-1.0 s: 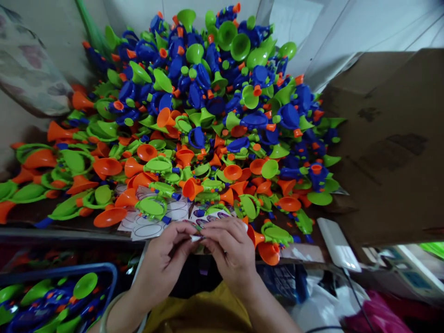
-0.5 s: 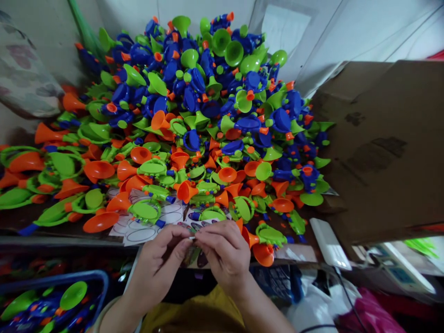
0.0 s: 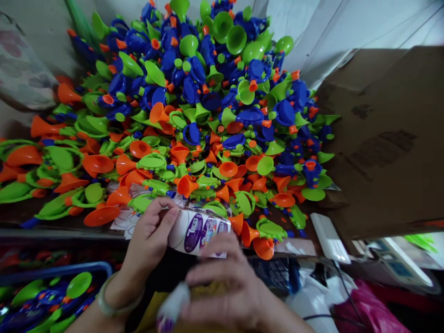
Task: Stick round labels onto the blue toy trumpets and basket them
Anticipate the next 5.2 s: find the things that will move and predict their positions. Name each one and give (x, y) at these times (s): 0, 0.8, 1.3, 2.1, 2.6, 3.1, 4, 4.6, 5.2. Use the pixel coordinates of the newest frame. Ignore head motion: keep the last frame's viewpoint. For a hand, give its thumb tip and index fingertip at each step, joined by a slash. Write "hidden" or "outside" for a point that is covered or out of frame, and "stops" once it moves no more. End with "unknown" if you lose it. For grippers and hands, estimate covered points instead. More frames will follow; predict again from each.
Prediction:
white sheet of oval labels: (200, 233) (203, 190) (207, 187) (199, 181) stops
blue toy trumpet with green bell: (310, 172) (310, 172) (325, 172) (236, 226) (203, 208) (212, 212) (210, 210) (207, 213) (208, 209)
purple oval barcode label: hidden hidden (334, 151) (260, 171) (256, 192) (237, 206) (236, 205) (226, 208) (222, 208)
colourful oval picture label: (172, 309) (322, 184) (365, 149) (292, 168) (308, 172) (277, 181) (271, 177) (289, 178) (285, 179)
left hand: (178, 207)/(175, 213) (200, 178)/(191, 176) (205, 179)/(204, 169) (220, 226)/(238, 223) (205, 201)/(204, 183) (235, 229)/(215, 194) (219, 213)/(208, 194) (219, 216)/(208, 196) (216, 208)/(204, 188)
right hand: (192, 297)/(181, 279) (222, 247)/(220, 240) (320, 168)/(372, 152) (247, 194)/(287, 175) (260, 195)/(310, 180) (230, 208)/(282, 186) (230, 208)/(276, 184) (237, 199)/(282, 180) (239, 193)/(278, 177)

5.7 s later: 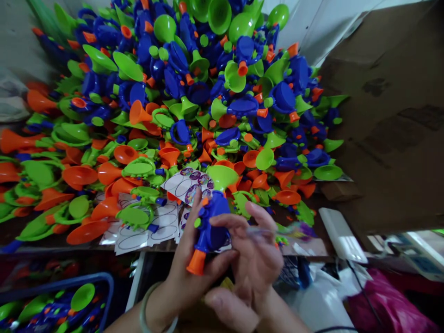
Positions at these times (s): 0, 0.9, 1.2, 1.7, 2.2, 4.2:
white sheet of oval labels: (187, 185) (187, 185) (187, 185) (187, 185) (187, 185) (131, 247)
blue toy trumpet with green bell: (212, 222) (202, 212) (203, 212) (202, 212) (201, 212) hidden
colourful oval picture label: (288, 231) (213, 224) (213, 223) (213, 221) (211, 222) hidden
left hand: (229, 251)/(205, 203) (211, 240)/(196, 198) (205, 231)/(194, 197) (205, 230)/(192, 196) (202, 228)/(190, 197) (148, 235)/(164, 213)
right hand: (208, 283)/(243, 228) (212, 223)/(228, 215) (212, 222)/(227, 215) (212, 222)/(228, 213) (210, 224)/(224, 216) (189, 264)/(153, 271)

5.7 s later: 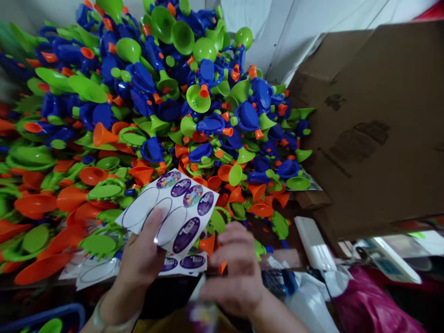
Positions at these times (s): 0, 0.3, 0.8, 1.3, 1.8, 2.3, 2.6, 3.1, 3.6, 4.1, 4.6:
white sheet of oval labels: (170, 211) (177, 212) (184, 208) (159, 200) stops
blue toy trumpet with green bell: (259, 177) (259, 177) (259, 177) (259, 177) (186, 221) (188, 235) (188, 232) (187, 230) (185, 235) (186, 235) (206, 219)
purple oval barcode label: (186, 235) (201, 236) (196, 233) (198, 232) (201, 230) (210, 230) (208, 230) (207, 228) (200, 232) (198, 231) hidden
colourful oval picture label: (203, 316) (212, 200) (202, 222) (292, 141) (286, 255) (269, 202) (264, 201) (263, 192) (271, 197) (276, 191) (247, 206)
left hand: (174, 207)/(167, 206) (183, 206)/(173, 198) unknown
right hand: (209, 263)/(202, 257) (208, 227)/(236, 202) (203, 236)/(200, 235) (264, 174)/(299, 150) (206, 257)/(235, 226) (209, 231)/(260, 200) (206, 231)/(256, 199) (208, 228)/(255, 199) (215, 219)/(261, 194) (216, 208)/(259, 184) (183, 272)/(214, 216)

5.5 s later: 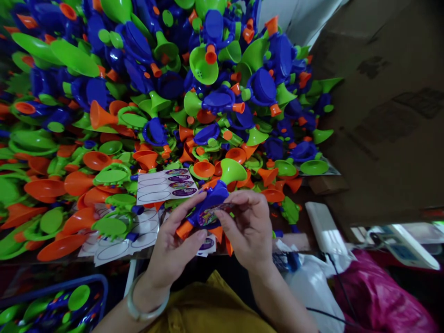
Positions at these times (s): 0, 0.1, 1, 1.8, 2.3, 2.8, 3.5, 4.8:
white sheet of oval labels: (166, 186) (166, 186) (166, 186) (166, 186) (165, 186) (162, 237) (194, 247) (188, 250)
blue toy trumpet with green bell: (208, 203) (208, 204) (207, 201) (163, 228) hidden hidden hidden hidden
colourful oval picture label: (210, 216) (210, 215) (212, 210) (167, 233) hidden hidden hidden hidden
colourful oval picture label: hidden hidden hidden hidden hidden (144, 219) (182, 230) hidden
left hand: (207, 227)/(200, 195) (207, 226)/(199, 194) (205, 218)/(196, 194) (145, 244)/(137, 226) unknown
right hand: (219, 210)/(232, 203) (218, 211)/(231, 204) (220, 205)/(229, 203) (212, 193)/(227, 168) (183, 194)/(169, 187) (197, 251)/(178, 257) (193, 220)/(195, 213) (207, 239)/(193, 237)

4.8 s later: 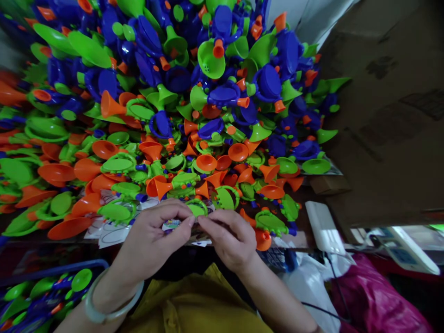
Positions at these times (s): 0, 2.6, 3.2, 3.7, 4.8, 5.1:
white sheet of oval labels: (189, 229) (157, 173) stops
blue toy trumpet with green bell: hidden (332, 162) (190, 201) stops
purple oval barcode label: hidden (364, 118) (218, 196) (203, 204) stops
colourful oval picture label: hidden outside (292, 168) (271, 162) (297, 174) (295, 175)
left hand: (193, 216)/(195, 226) (207, 173)/(215, 164) (197, 215)/(189, 178) (200, 214)/(187, 184) (200, 210)/(188, 191) (199, 211)/(188, 192)
right hand: (207, 224)/(194, 221) (319, 159)/outside (224, 208)/(290, 169) (213, 201)/(261, 167) (216, 198)/(263, 174) (216, 195)/(263, 171)

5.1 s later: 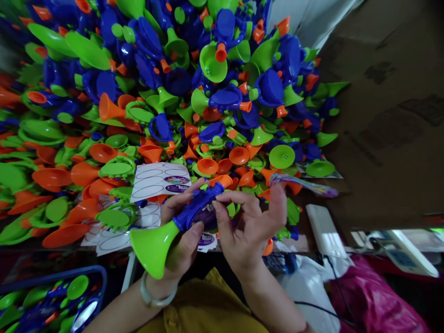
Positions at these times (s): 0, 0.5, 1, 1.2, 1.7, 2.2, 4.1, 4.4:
blue toy trumpet with green bell: (192, 211) (193, 211) (203, 215) (196, 209) (198, 210) (199, 211) hidden hidden
colourful oval picture label: (304, 185) (315, 180) (240, 194) (234, 188) (203, 218) (202, 221) hidden hidden
left hand: (202, 220)/(190, 200) (196, 212)/(184, 189) (216, 236)/(198, 192) (201, 222)/(187, 184) (197, 239)/(195, 189) (199, 233)/(199, 190) unknown
right hand: (219, 202)/(272, 181) (224, 192)/(290, 169) (194, 252)/(225, 200) (220, 253)/(227, 218) (216, 208)/(227, 205) (214, 210)/(221, 209) (179, 188)/(190, 165) (188, 183)/(190, 162)

